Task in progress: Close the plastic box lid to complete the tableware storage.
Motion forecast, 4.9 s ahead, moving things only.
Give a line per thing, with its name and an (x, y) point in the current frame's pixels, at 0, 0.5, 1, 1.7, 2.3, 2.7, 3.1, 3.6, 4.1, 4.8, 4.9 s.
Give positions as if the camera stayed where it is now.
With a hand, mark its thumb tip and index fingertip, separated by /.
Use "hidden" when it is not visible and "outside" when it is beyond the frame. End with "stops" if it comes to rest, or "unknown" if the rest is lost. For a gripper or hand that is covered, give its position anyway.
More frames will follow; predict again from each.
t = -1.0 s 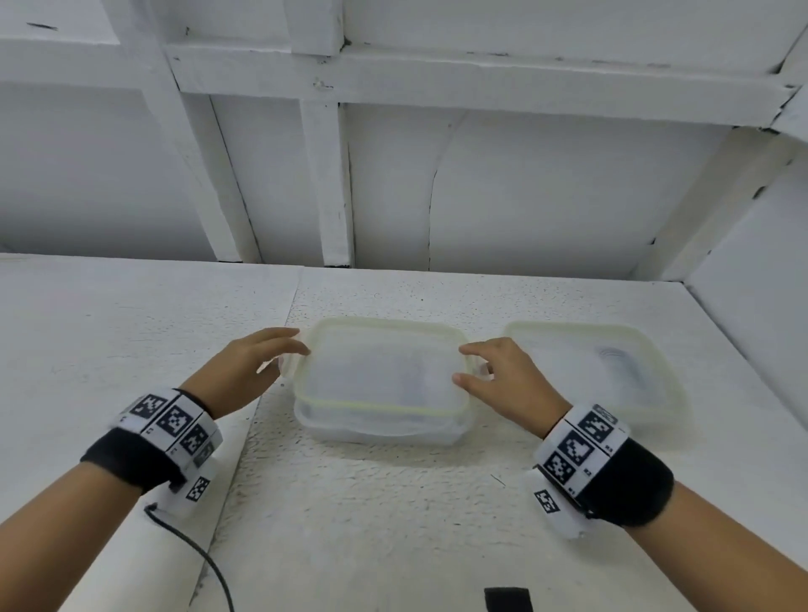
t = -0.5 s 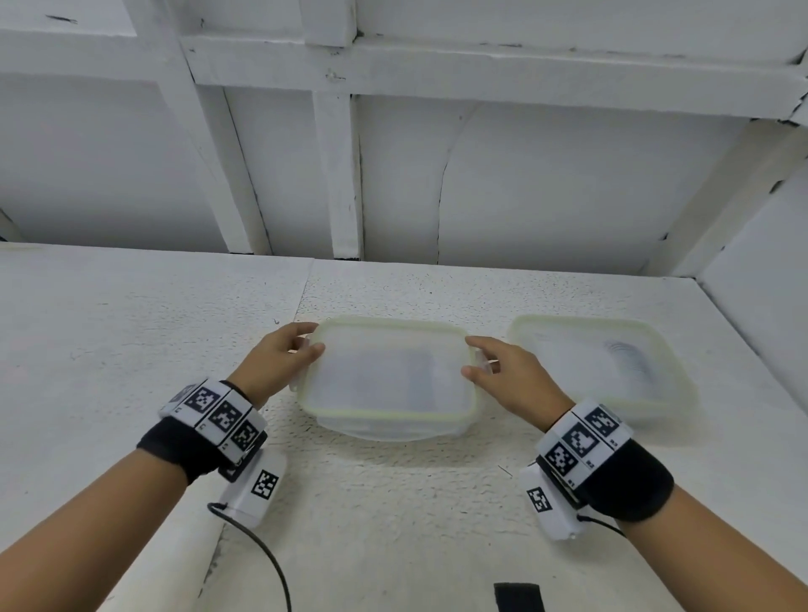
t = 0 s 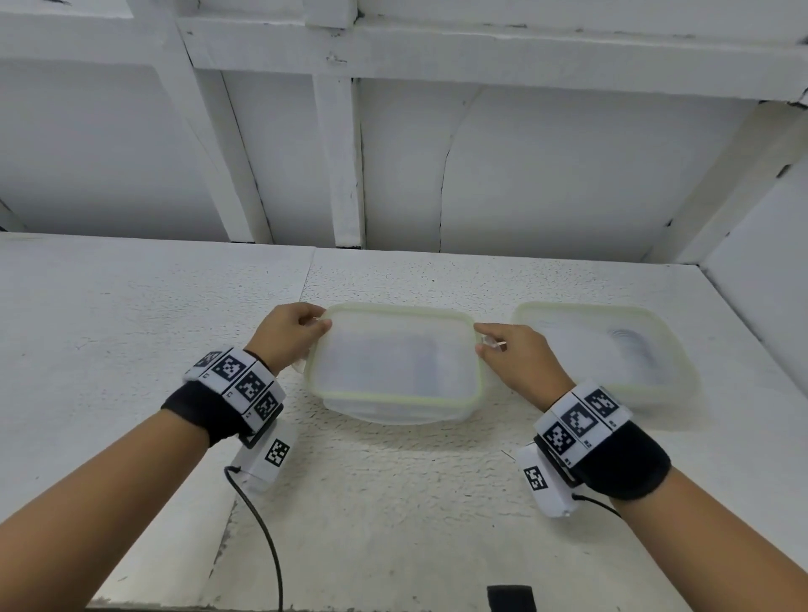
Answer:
left hand: (327, 316)/(329, 311) (329, 313)/(331, 312) (330, 314)/(331, 313) (336, 315)/(336, 307) (335, 315)/(341, 311) (335, 318)/(339, 313) (328, 319)/(330, 322) (329, 320)/(330, 320) (329, 335)/(315, 328) (325, 337)/(322, 332) (325, 336)/(321, 331)
right hand: (480, 341)/(476, 321) (476, 343)/(476, 322) (477, 339)/(476, 318) (471, 320)/(473, 304) (455, 308)/(440, 301) (454, 309)/(438, 302) (450, 305)/(439, 300) (449, 310)/(441, 305) (475, 341)/(486, 320) (471, 353)/(481, 329) (471, 353)/(481, 329)

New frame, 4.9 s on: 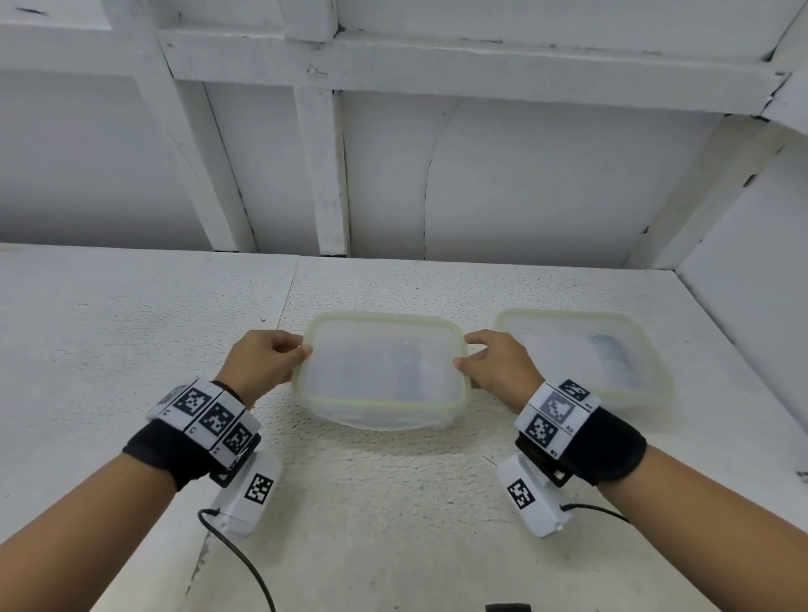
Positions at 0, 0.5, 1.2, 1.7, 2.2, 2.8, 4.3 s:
clear plastic box with green-rimmed lid: (381, 368) (388, 370) (389, 364) (389, 364) (381, 359) (343, 258) (356, 262)
clear plastic box with green-rimmed lid: (586, 360) (586, 360) (586, 360) (586, 360) (586, 360) (586, 360) (544, 356)
left hand: (307, 345)/(304, 340) (376, 435)/(369, 351) (375, 410)/(370, 346) (377, 408)/(371, 346) (312, 324)/(310, 322) (280, 249)/(280, 255) (476, 337)/(456, 321)
right hand: (453, 360)/(463, 336) (404, 335)/(407, 307) (394, 329)/(405, 323) (398, 330)/(404, 315) (438, 342)/(442, 313) (394, 246)/(396, 246) (590, 339)/(596, 323)

